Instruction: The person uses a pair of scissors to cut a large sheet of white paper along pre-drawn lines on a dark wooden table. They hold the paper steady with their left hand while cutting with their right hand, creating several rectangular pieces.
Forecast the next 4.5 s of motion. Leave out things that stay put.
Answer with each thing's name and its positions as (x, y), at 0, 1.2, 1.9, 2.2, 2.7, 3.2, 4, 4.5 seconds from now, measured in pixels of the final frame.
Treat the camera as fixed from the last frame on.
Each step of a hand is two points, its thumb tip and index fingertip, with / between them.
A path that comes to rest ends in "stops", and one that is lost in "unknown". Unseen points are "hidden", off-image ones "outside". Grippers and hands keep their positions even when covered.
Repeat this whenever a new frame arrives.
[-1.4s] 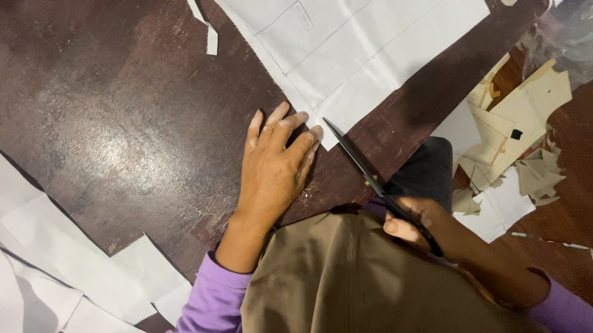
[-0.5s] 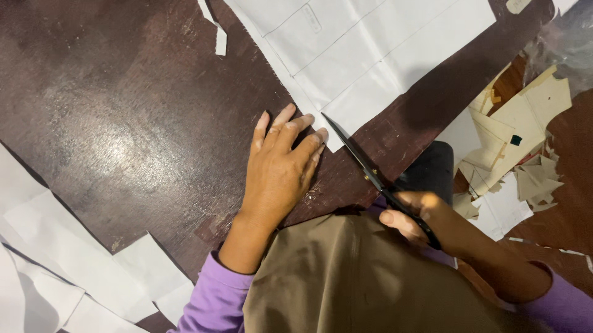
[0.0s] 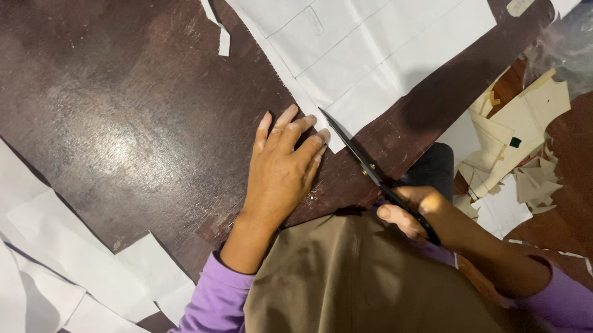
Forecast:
black scissors: (372, 174) (385, 174) (408, 197) (416, 199) (404, 182) (390, 180) (376, 175) (373, 172)
left hand: (322, 147)/(325, 136) (303, 131)/(302, 110) (332, 95)/(330, 111) (316, 143)/(285, 173) (329, 124)/(301, 93) stops
right hand: (380, 210)/(414, 222) (446, 206)/(414, 228) (445, 233)/(431, 252) (447, 243)/(446, 255) (430, 227)/(428, 236) (411, 217)/(416, 227) (386, 213)/(398, 220) (385, 209)/(392, 215)

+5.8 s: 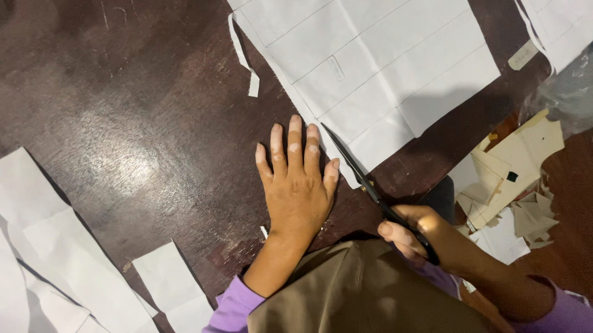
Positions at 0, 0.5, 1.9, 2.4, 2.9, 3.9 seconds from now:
black scissors: (372, 191) (366, 181) (349, 159) (344, 150) stops
right hand: (378, 228)/(398, 241) (374, 221)/(394, 232) (359, 194)/(368, 209) (354, 183)/(363, 200) stops

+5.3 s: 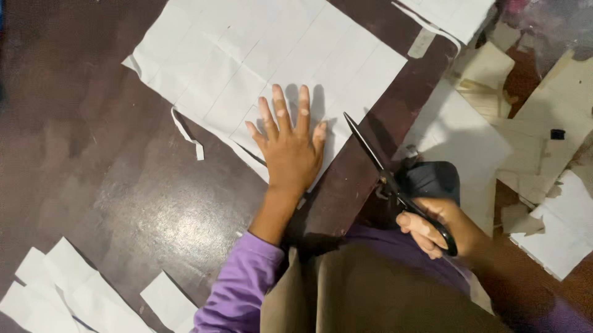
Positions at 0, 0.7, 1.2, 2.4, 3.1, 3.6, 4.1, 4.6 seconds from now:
black scissors: (391, 182) (392, 198) (357, 224) (360, 207) (356, 208) (355, 203) (351, 196) (349, 189)
large lined white sheet: (264, 72) (266, 96) (263, 101) (254, 114) stops
left hand: (321, 124)/(299, 90) (267, 124)/(251, 86) (273, 156)/(246, 126) (269, 158)/(234, 129) stops
right hand: (401, 217)/(402, 229) (408, 243)/(406, 242) (382, 254)/(385, 264) (375, 239)/(376, 248) (368, 240)/(376, 251) (372, 240)/(376, 246) (364, 232)/(371, 240) (389, 222)/(373, 233)

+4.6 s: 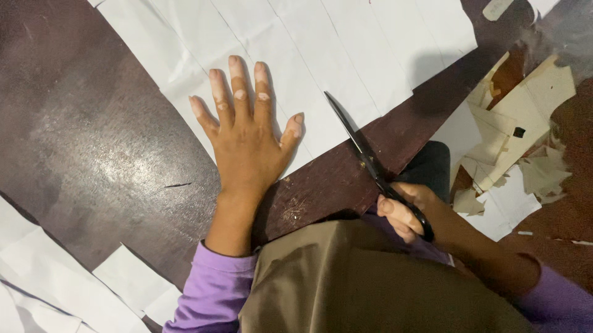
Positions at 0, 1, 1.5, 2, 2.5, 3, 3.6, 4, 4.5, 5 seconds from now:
black scissors: (370, 164) (360, 143) (351, 131) (343, 120) (337, 110) (334, 106) (395, 170) (354, 144) (374, 168) (369, 162)
large lined white sheet: (298, 52) (298, 52) (298, 52) (298, 52) (298, 52) (298, 52) (317, 92) (317, 96) (312, 92) (312, 92)
left hand: (301, 115)/(261, 64) (301, 115)/(261, 65) (302, 115)/(261, 66) (300, 114)/(259, 65) (299, 114)/(258, 64) (299, 115)/(259, 66) (294, 123)/(280, 91) (300, 135)/(296, 108) (305, 142)/(295, 112) (306, 140)/(295, 117)
right hand: (412, 207)/(387, 214) (369, 182)/(374, 195) (360, 165)/(365, 185) (347, 152)/(357, 174) (344, 142)/(354, 166) (340, 138)/(354, 161) (416, 203)/(424, 218) (366, 179)/(365, 197) (394, 201)/(397, 215) (395, 199)/(390, 209)

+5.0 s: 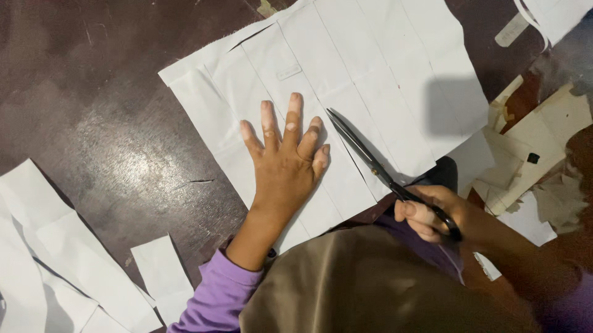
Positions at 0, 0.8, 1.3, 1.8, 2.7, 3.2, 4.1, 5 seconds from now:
black scissors: (381, 172) (368, 171) (364, 166) (359, 161) (353, 148) (347, 138) (336, 119) (325, 101)
right hand: (405, 208)/(400, 219) (398, 206)/(384, 216) (385, 198)/(376, 212) (372, 199)/(373, 207) (370, 182)/(366, 198) (355, 173)/(363, 190) (343, 153)/(352, 172) (330, 130)/(339, 153)

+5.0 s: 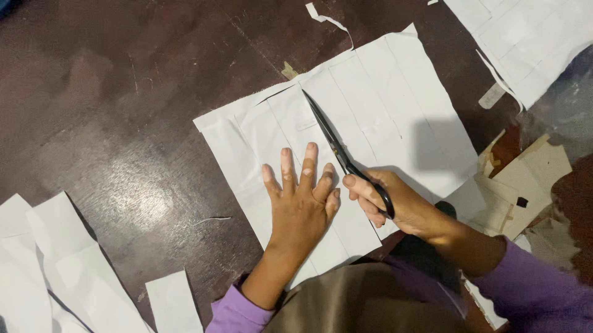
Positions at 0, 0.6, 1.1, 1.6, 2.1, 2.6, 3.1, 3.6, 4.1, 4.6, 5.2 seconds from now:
black scissors: (339, 152) (337, 149) (334, 141) (334, 143) (332, 141) (326, 130) (354, 149) (411, 200) (392, 215) (391, 211) (310, 212)
rectangular white paper piece: hidden hidden hidden hidden hidden hidden (292, 191) (292, 193) (280, 146) (297, 82) (303, 86)
narrow white paper strip: hidden hidden hidden hidden hidden hidden (234, 105) (219, 110) (149, 133) (146, 157) (166, 147)
left hand: (336, 192)/(329, 171) (336, 193)/(329, 171) (335, 193)/(329, 171) (335, 193)/(329, 170) (335, 193)/(329, 171) (336, 194)/(329, 171) (333, 191)/(321, 158) (274, 120)/(276, 108) (232, 81)/(180, 58) (276, 117)/(238, 100) (188, 139)/(177, 144)
right hand: (345, 177)/(351, 198) (339, 171)/(348, 191) (336, 161)/(343, 184) (343, 159)/(345, 185) (341, 155)/(342, 182) (333, 146)/(336, 173) (363, 179)/(363, 200) (409, 239)/(435, 257) (401, 255)/(404, 268) (395, 252)/(407, 265) (328, 235)/(326, 255)

